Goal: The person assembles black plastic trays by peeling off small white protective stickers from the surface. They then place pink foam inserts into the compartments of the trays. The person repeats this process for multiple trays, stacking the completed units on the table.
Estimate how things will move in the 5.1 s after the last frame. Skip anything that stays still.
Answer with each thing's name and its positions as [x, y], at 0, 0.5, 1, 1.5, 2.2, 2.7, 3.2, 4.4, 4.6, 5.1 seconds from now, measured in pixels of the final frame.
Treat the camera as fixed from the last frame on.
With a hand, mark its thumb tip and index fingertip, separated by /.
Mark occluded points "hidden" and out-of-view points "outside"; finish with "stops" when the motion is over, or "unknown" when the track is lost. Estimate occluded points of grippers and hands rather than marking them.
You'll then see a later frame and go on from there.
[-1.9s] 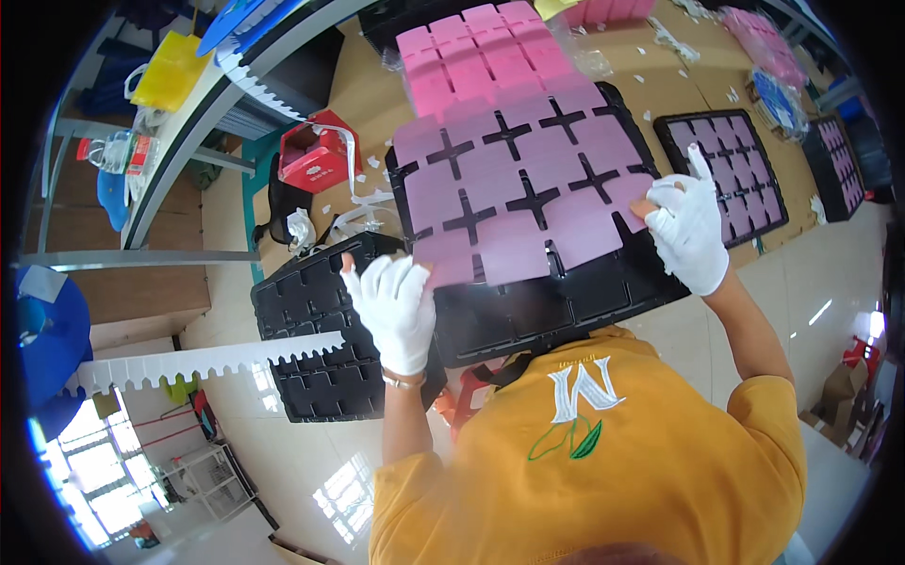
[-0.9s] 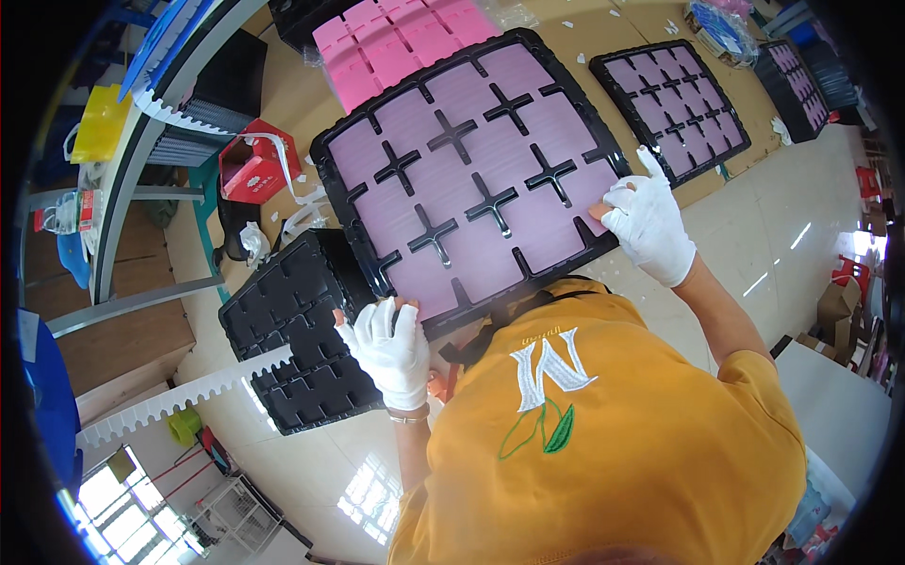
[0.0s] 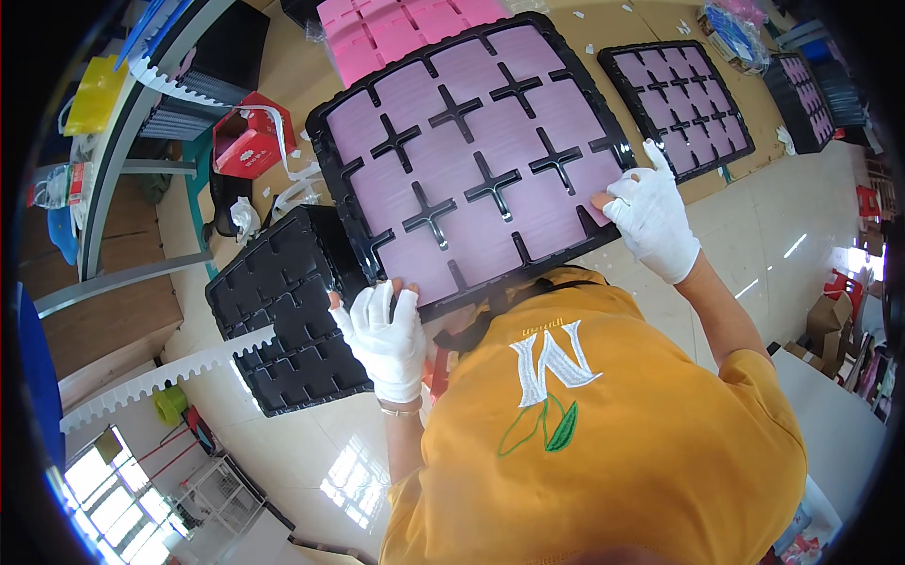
pink foam sheet: [475, 148] [472, 150] [473, 146] [475, 149] [478, 148] [484, 146] [536, 108] [688, 112] [680, 101] [680, 101]
black plastic tray: [475, 153] [475, 153] [475, 153] [475, 153] [475, 153] [481, 153] [555, 105] [673, 124] [662, 117] [645, 116]
white sticker strip: [209, 102] [209, 102] [209, 102] [209, 102] [209, 102] [209, 102] [209, 102] [209, 102] [209, 102] [213, 84]
left hand: [406, 304]/[412, 292] [432, 336]/[393, 312] [452, 322]/[419, 283] [434, 316]/[401, 277] [390, 153]/[361, 124] [358, 224]/[351, 216] [328, 208]/[325, 201] [631, 141]/[625, 150] [658, 89]/[644, 80] [260, 112]/[225, 95]
right hand: [613, 210]/[605, 203] [635, 248]/[644, 204] [620, 251]/[619, 187] [622, 220]/[620, 171] [532, 79]/[541, 47] [615, 102]/[618, 98] [635, 80]/[621, 76] [713, 96]/[715, 99] [721, 90]/[720, 87] outside

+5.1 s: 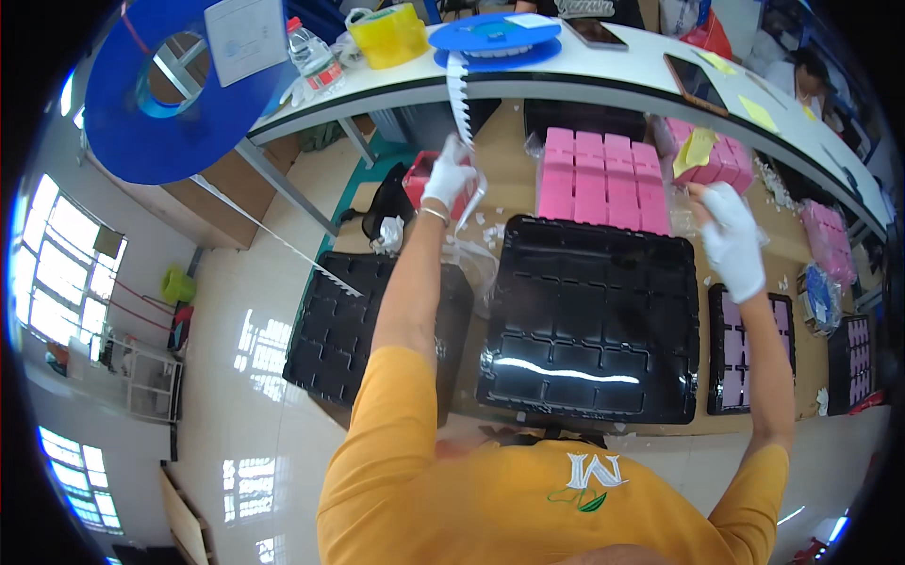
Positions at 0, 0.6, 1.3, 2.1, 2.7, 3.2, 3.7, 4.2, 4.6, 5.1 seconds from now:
white sticker strip: [461, 120] [489, 143] [494, 201] [477, 196] [482, 196] [476, 207] [473, 207] [476, 181] [461, 158] [462, 155]
blue plastic reel: [495, 40] [526, 39] hidden hidden hidden hidden hidden hidden hidden [488, 61]
small white sticker: hidden hidden [492, 246] [544, 250] [538, 250] stops
small white sticker: hidden hidden hidden hidden [473, 233] [492, 321] [515, 363] stops
small white sticker: hidden hidden hidden hidden hidden hidden hidden [458, 225] [671, 262] [678, 273]
left hand: [475, 172]/[460, 135] [475, 226]/[477, 213] [495, 265]/[499, 255] [478, 246]/[489, 245] [487, 249]/[495, 247] [475, 239]/[480, 229] [474, 234]/[484, 233] [471, 238]/[472, 228] [461, 223]/[465, 218] [465, 230]/[472, 229]
right hand: [706, 210]/[705, 193] [564, 30]/[553, 19] [501, 245]/[507, 251] [550, 250]/[556, 240] [496, 229]/[504, 232] [514, 310]/[524, 308] [525, 329]/[530, 316] [472, 219]/[483, 222] [674, 262]/[681, 251] [687, 269]/[691, 259]

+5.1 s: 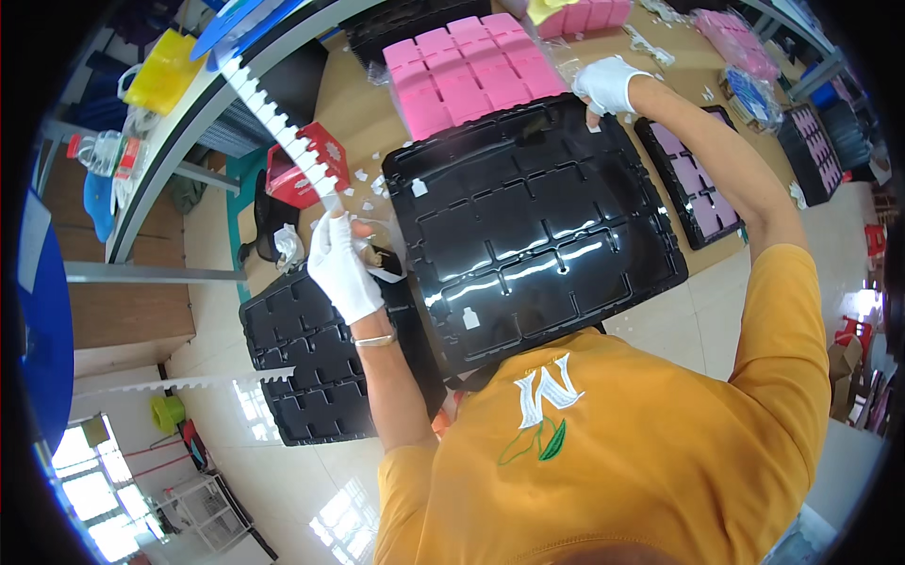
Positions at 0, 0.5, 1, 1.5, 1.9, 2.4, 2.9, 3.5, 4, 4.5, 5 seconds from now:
white sticker strip: [290, 138] [305, 130] [384, 195] stops
small white sticker: hidden [337, 180] [444, 200] [651, 254] stops
left hand: [339, 211]/[346, 205] [357, 199]/[368, 195] [336, 212]/[311, 210] [369, 297]/[339, 285] [431, 328]/[403, 322] [452, 297]/[387, 284] [459, 323]/[435, 303] [458, 317]/[450, 306] [458, 319]/[453, 300] [455, 314]/[456, 303] [440, 346]/[442, 339]
right hand: [601, 117]/[599, 105] [342, 175]/[349, 165] [464, 187]/[477, 178] [649, 239]/[653, 233] [651, 244]/[665, 233] [642, 244]/[657, 233] [646, 243]/[660, 233] [652, 234]/[659, 228] [661, 222]/[666, 218] [660, 219]/[666, 216] [672, 228]/[678, 225]

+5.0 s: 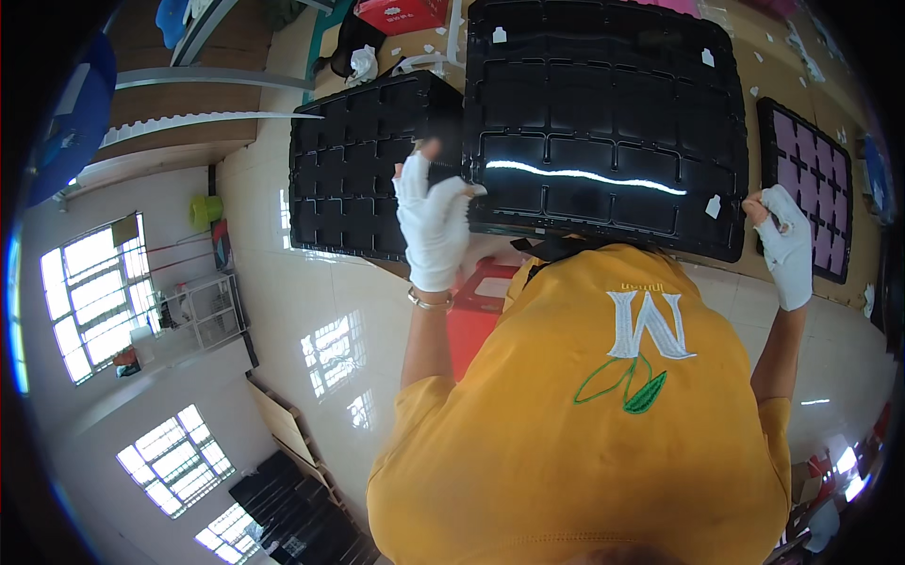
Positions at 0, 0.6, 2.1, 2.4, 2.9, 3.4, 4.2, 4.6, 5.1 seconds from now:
left hand: [463, 191]/[467, 183] [491, 172]/[491, 162] [503, 160]/[442, 122] [490, 164]/[477, 138] [492, 172]/[487, 162] [488, 181]/[490, 173] [492, 37]/[489, 25] [492, 30]/[489, 20] [488, 39]/[491, 30]

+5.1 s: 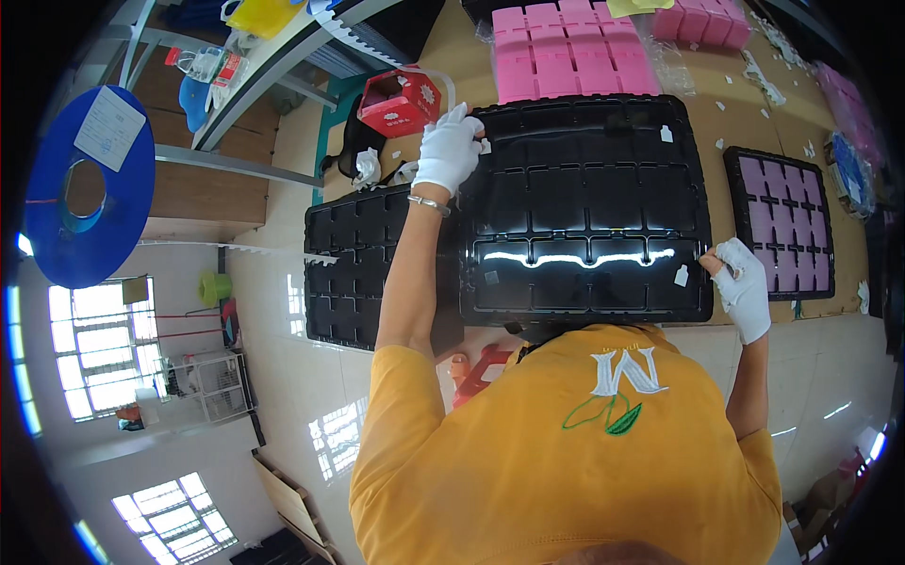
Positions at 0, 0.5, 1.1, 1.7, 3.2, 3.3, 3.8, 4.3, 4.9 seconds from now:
small white sticker: [666, 134] [666, 134] [666, 134] [666, 134] [658, 133] [659, 132] [658, 130] [716, 165] hidden
left hand: [476, 144]/[478, 135] [478, 144]/[480, 135] [476, 139]/[477, 130] [427, 145]/[426, 132] [642, 133]/[638, 126] [643, 133]/[638, 125] [641, 127]/[640, 121] [681, 158]/[681, 150] [659, 275]/[664, 268]
right hand: [705, 261]/[711, 261] [706, 261]/[712, 262] [706, 263]/[712, 264] [706, 275]/[711, 274] [717, 238]/[717, 235] [717, 239]/[717, 235] [715, 242]/[717, 238] [728, 250]/[732, 249] [723, 245]/[726, 244]

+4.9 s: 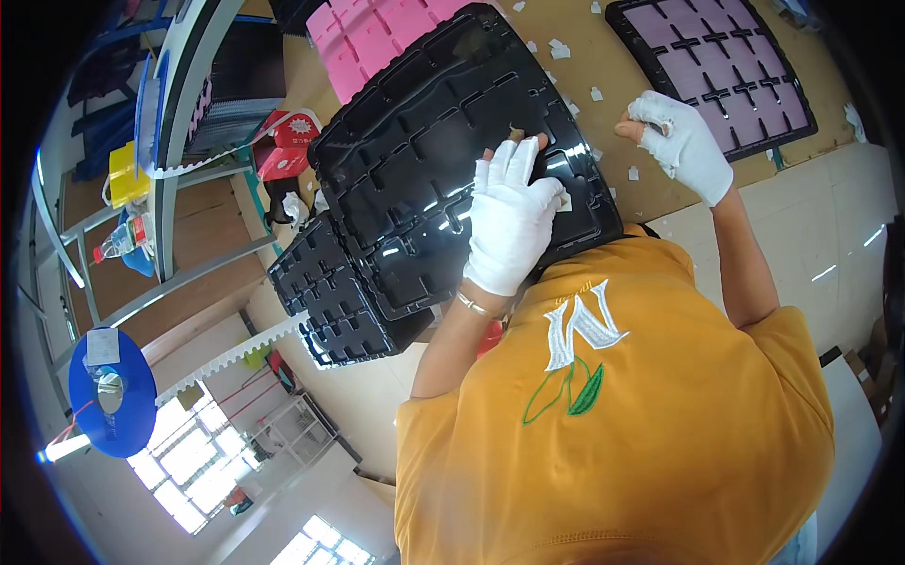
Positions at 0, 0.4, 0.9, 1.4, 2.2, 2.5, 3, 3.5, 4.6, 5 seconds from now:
small white sticker: [564, 202] [565, 201] [564, 203] [494, 220] hidden hidden hidden hidden hidden hidden
pink foam sheet: [382, 31] [382, 31] [382, 31] [382, 31] [382, 31] [382, 31] [387, 12] [374, 19] [337, 19] [336, 41]
left hand: [553, 200]/[554, 192] [549, 205]/[556, 198] [553, 195]/[553, 189] [469, 221]/[471, 219] [350, 102]/[343, 102] [373, 99]/[371, 104] [354, 91]/[352, 80] [340, 81]/[342, 73] [303, 41]/[308, 29] [296, 94]/[294, 81]
right hand: [622, 131]/[631, 125] [628, 131]/[636, 124] [626, 135]/[634, 130] [648, 156]/[655, 151] outside [517, 1]/outside outside outside [405, 6]/outside outside

